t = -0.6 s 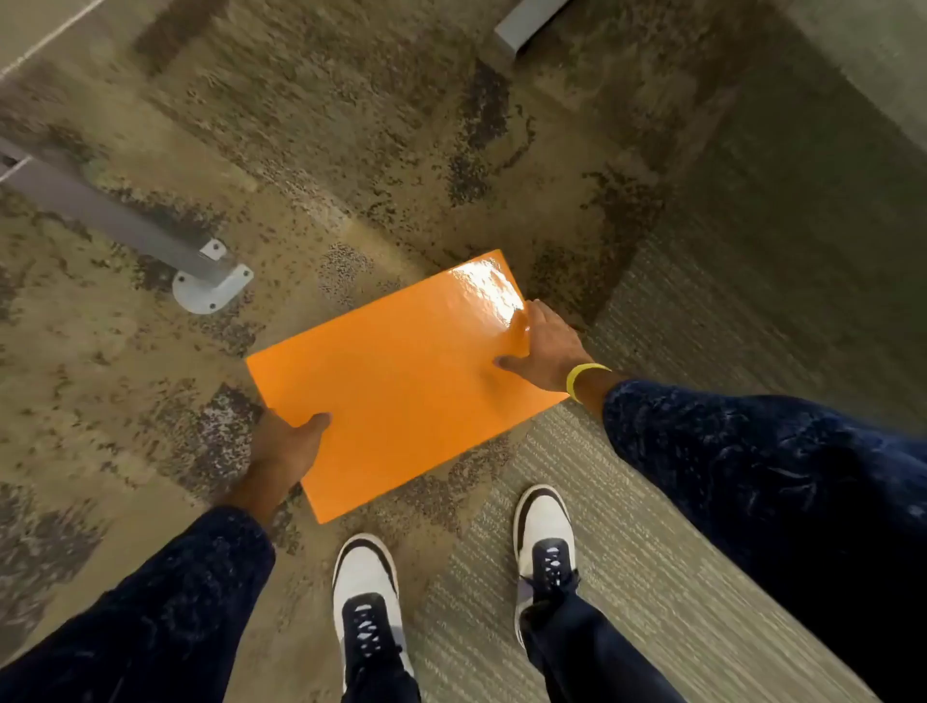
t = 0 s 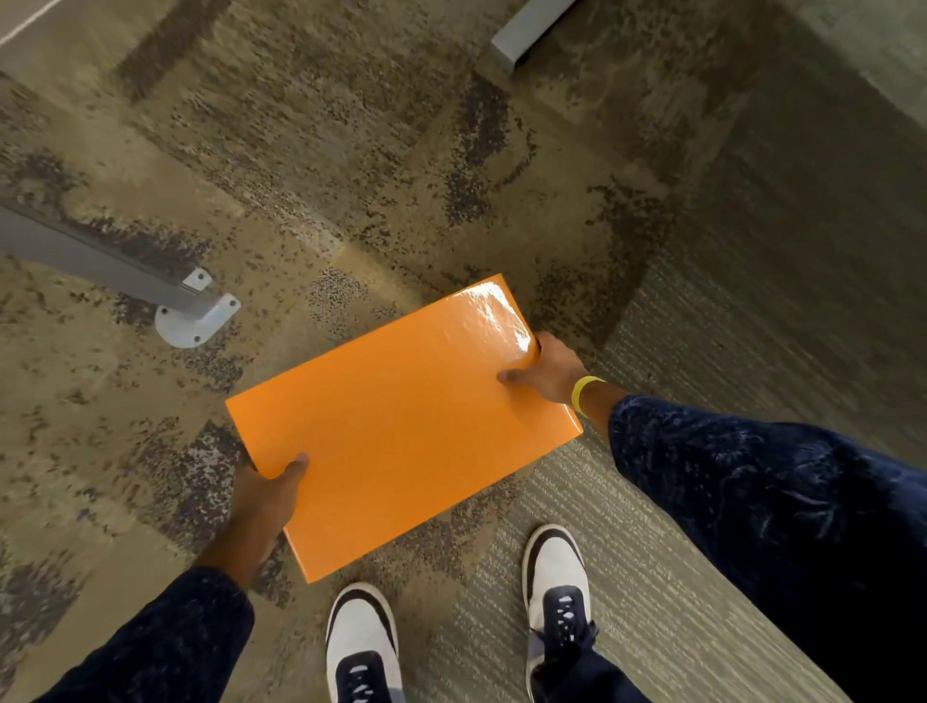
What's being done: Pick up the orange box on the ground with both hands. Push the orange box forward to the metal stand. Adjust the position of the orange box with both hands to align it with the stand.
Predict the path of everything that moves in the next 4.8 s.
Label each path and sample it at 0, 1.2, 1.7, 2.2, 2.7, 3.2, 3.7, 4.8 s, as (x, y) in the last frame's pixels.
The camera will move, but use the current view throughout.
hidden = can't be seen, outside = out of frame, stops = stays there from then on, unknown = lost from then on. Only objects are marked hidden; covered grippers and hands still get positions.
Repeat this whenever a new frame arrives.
orange box: (403, 425) hidden hidden (634, 85) (645, 78) (653, 64) (661, 56) (648, 92)

